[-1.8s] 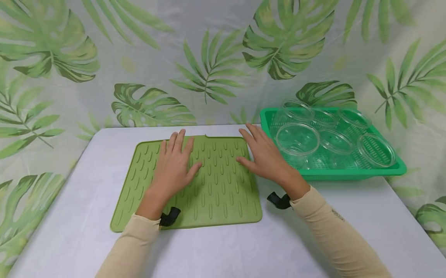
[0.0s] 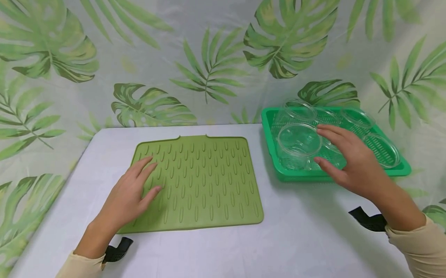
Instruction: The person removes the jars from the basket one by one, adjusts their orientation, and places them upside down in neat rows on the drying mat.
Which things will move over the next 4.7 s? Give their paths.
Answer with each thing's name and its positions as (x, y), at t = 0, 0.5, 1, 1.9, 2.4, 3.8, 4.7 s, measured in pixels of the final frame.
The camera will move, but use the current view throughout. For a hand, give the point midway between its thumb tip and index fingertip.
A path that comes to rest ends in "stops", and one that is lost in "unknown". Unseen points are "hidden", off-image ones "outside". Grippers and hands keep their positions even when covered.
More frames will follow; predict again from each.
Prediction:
clear plastic jar: (298, 146) (298, 146) (298, 146) (297, 147) (300, 142) (296, 121) (256, 127)
left hand: (162, 175) (156, 180) (161, 180) (165, 183) (164, 182) (159, 173) (174, 163)
right hand: (317, 144) (319, 141) (314, 143) (305, 143) (308, 139) (303, 117) (261, 121)

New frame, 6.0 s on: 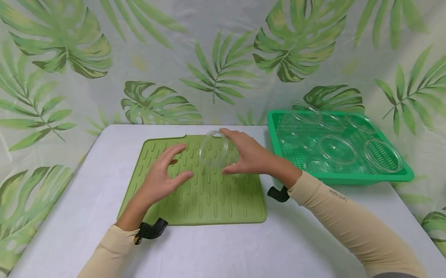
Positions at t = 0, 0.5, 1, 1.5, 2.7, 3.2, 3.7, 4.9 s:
clear plastic jar: (222, 151) (215, 159) (213, 162) (213, 164) (217, 166) (218, 164) (217, 161) (242, 152)
left hand: (193, 159) (197, 160) (206, 162) (208, 164) (200, 164) (199, 160) (198, 160) (155, 193)
right hand: (223, 150) (218, 158) (214, 162) (214, 165) (233, 162) (234, 156) (235, 152) (261, 143)

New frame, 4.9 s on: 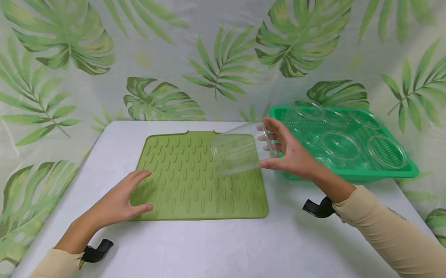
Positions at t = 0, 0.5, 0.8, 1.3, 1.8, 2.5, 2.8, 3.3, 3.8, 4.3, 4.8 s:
clear plastic jar: (243, 148) (246, 146) (244, 145) (243, 142) (232, 143) (202, 145) (195, 145) (177, 144) (169, 140) (167, 137) (163, 131)
left hand: (157, 189) (146, 199) (146, 201) (147, 202) (148, 202) (148, 201) (148, 202) (147, 202) (151, 201) stops
right hand: (263, 139) (264, 134) (258, 134) (254, 130) (240, 132) (207, 134) (197, 135) (181, 134) (174, 129) (171, 126) (168, 121)

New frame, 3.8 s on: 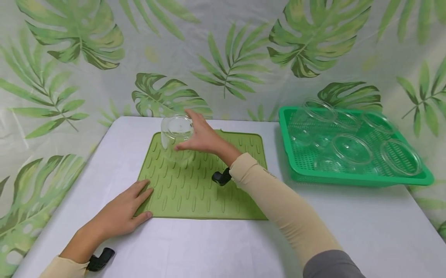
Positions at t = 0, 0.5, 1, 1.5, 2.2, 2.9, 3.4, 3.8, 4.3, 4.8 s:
clear plastic jar: (178, 138) (175, 135) (171, 129) (167, 130) (161, 134) stops
right hand: (182, 127) (180, 123) (176, 119) (173, 119) (169, 122) (171, 126) (177, 125) (185, 120) (216, 129) (264, 126)

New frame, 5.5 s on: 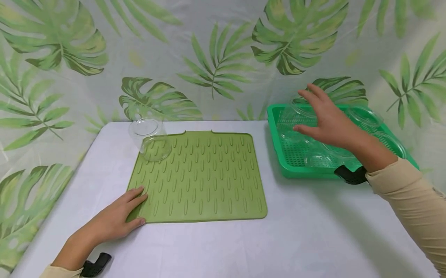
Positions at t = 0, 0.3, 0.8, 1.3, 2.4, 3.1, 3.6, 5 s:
clear plastic jar: (298, 121) (298, 121) (298, 121) (300, 122) (305, 111) (293, 115) (260, 140) (238, 156)
right hand: (298, 110) (302, 107) (312, 99) (311, 109) (314, 98) (301, 109) (269, 134) (240, 153)

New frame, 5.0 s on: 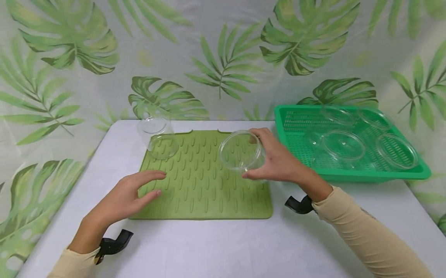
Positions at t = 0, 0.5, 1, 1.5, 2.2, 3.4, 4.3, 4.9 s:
clear plastic jar: (245, 155) (242, 154) (240, 153) (238, 154) (235, 161) (238, 167) (240, 150) (237, 147)
left hand: (167, 183) (185, 174) (200, 163) (219, 159) (228, 163) (221, 169) (219, 156) (218, 156)
right hand: (247, 153) (242, 153) (239, 152) (235, 155) (229, 164) (247, 165) (257, 145) (256, 141)

